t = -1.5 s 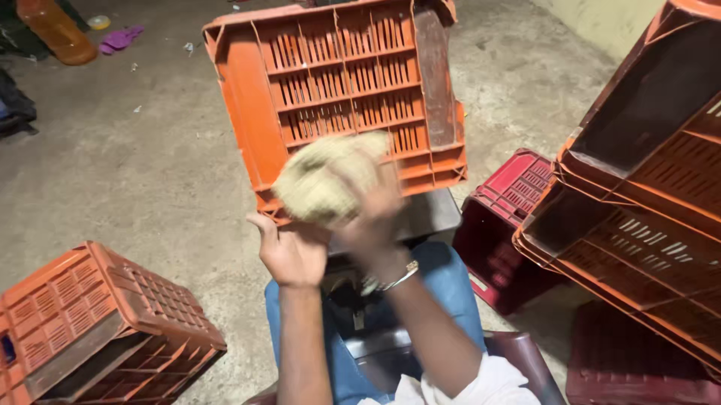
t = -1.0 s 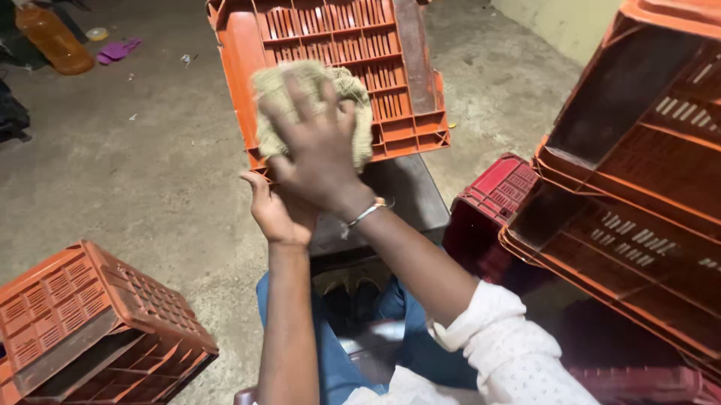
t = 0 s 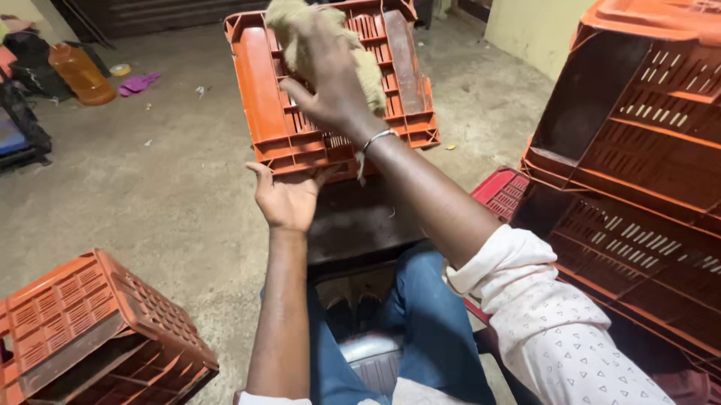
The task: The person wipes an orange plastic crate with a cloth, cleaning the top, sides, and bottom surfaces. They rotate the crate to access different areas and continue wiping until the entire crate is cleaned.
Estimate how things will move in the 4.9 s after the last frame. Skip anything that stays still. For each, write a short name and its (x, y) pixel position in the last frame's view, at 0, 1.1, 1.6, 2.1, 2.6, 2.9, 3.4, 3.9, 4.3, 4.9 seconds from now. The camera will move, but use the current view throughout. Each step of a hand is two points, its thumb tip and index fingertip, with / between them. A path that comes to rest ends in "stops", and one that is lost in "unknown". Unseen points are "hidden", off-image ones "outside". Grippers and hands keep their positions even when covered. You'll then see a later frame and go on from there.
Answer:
orange plastic crate: (330, 88) (341, 80) (332, 87) (331, 88) (333, 91) (341, 94) (343, 77) (333, 85) (339, 81) (334, 86)
beige wiping cloth: (327, 54) (249, 34) (324, 38) (291, 26) (322, 90) (355, 50) (261, 160) outside (272, 141) (427, 90)
left hand: (244, 159)/(283, 128) (250, 160)/(288, 127) (247, 159)/(285, 128) (254, 159)/(290, 132) (246, 165)/(287, 135) (249, 163)/(288, 134) (269, 163)/(286, 140) (261, 156)/(299, 129) (261, 163)/(299, 143) (253, 163)/(290, 132)
right hand: (294, 80)/(298, 25) (232, 78)/(239, 33) (359, 69)/(341, 38) (304, 29)/outside (325, 119)/(303, 101) (363, 28)/(358, 10) (284, 162)/(280, 134) (350, 13)/outside (255, 148)/(232, 134) (430, 98)/(440, 75)

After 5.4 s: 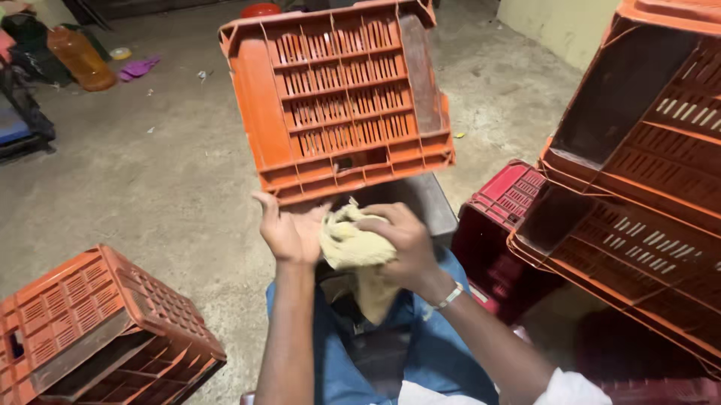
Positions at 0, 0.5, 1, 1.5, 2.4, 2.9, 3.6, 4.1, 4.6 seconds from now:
orange plastic crate: (340, 104) (328, 153) (326, 165) (331, 155) (332, 157) (328, 141) (323, 156) (321, 152) (332, 147)
beige wiping cloth: (358, 250) (419, 167) (399, 146) (391, 178) (378, 176) (393, 166) (403, 91) (405, 83) (426, 97)
left hand: (253, 192)/(285, 162) (237, 227)/(258, 199) (260, 237)/(275, 224) (260, 235)/(270, 232) (264, 230)/(280, 230) (276, 173)/(233, 176) (281, 182)/(230, 185) (270, 174)/(224, 172) (256, 162)/(225, 159)
right hand: (366, 253)/(359, 220) (432, 155)/(442, 135) (410, 134)/(401, 100) (382, 181)/(378, 150) (376, 183)/(373, 145) (387, 154)/(380, 136) (393, 87)/(397, 88) (397, 79)/(399, 81) (413, 92)/(416, 86)

